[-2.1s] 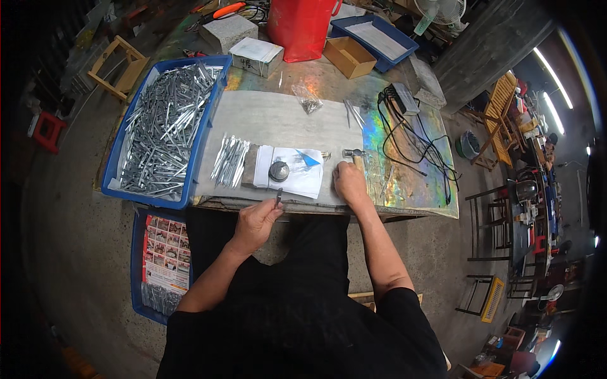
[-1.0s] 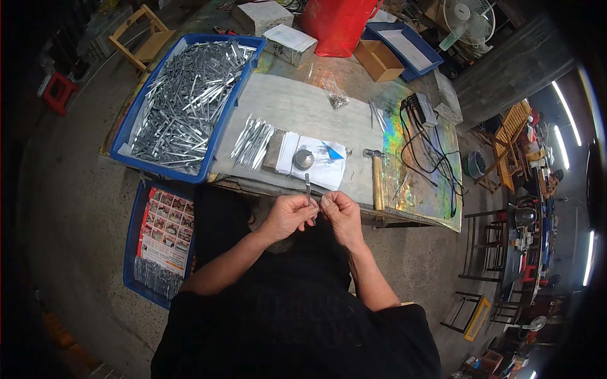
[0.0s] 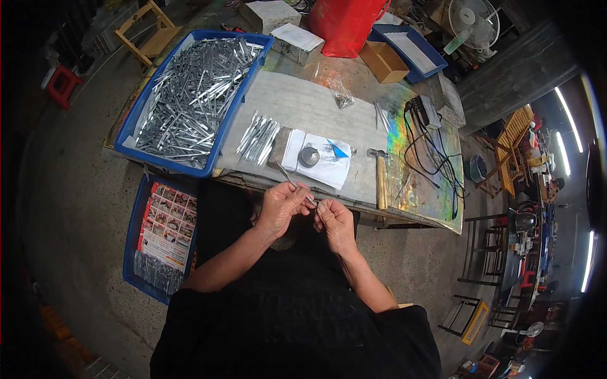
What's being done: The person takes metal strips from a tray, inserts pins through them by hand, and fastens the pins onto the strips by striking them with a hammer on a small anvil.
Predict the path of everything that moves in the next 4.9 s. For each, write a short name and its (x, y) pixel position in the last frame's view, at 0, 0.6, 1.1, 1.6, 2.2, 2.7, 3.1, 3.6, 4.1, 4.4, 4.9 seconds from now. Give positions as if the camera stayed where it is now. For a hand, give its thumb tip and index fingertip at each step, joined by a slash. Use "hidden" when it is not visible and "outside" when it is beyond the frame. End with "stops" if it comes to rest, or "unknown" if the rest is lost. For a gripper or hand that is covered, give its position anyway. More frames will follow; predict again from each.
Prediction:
ball-peen hammer with wooden handle: (381, 174) (381, 174) (381, 174) (381, 174) (381, 174) (379, 172) (386, 164) (365, 150) (398, 129) (355, 152) (359, 149)
flat metal strip: (292, 182) (293, 183) (286, 171) (296, 141) (297, 140) (301, 144) (316, 153) (317, 152) (321, 152) stops
left hand: (303, 189)/(307, 189) (304, 189)/(307, 189) (298, 175)/(299, 177) (306, 149)/(306, 155) (306, 148)/(305, 156) (308, 148)/(308, 155) (318, 156)/(314, 154) stops
right hand: (321, 203)/(318, 211) (321, 197)/(320, 204) (323, 195)/(320, 203) (334, 201)/(331, 210) (373, 193)/(369, 195) (377, 190)/(386, 182) (386, 185)/(391, 175) (379, 188)/(384, 154) (414, 174)/(417, 138) (396, 188)/(392, 154) (391, 187)/(390, 153)

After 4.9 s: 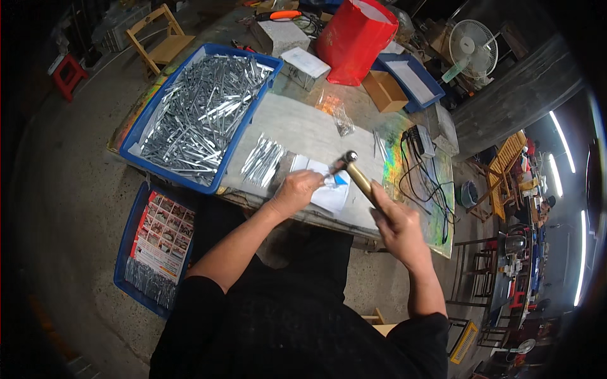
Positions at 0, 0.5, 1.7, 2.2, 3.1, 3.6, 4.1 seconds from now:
ball-peen hammer with wooden handle: (360, 180) (389, 191) (376, 200) stops
flat metal strip: (322, 178) (320, 175) (279, 158) hidden hidden hidden hidden
bunch of metal strips: (263, 160) (263, 160) (263, 160) (263, 160) (269, 154) (268, 148) (269, 147)
left hand: (320, 184)/(319, 182) (319, 182)/(317, 180) (290, 163)/(292, 168) (262, 171)/(258, 169) (269, 169)/(266, 143) (268, 162)/(264, 137) (267, 159)/(264, 142)
right hand: (387, 215)/(389, 185) (390, 219)/(400, 197) (374, 212)/(380, 202) (380, 218)/(385, 208) stops

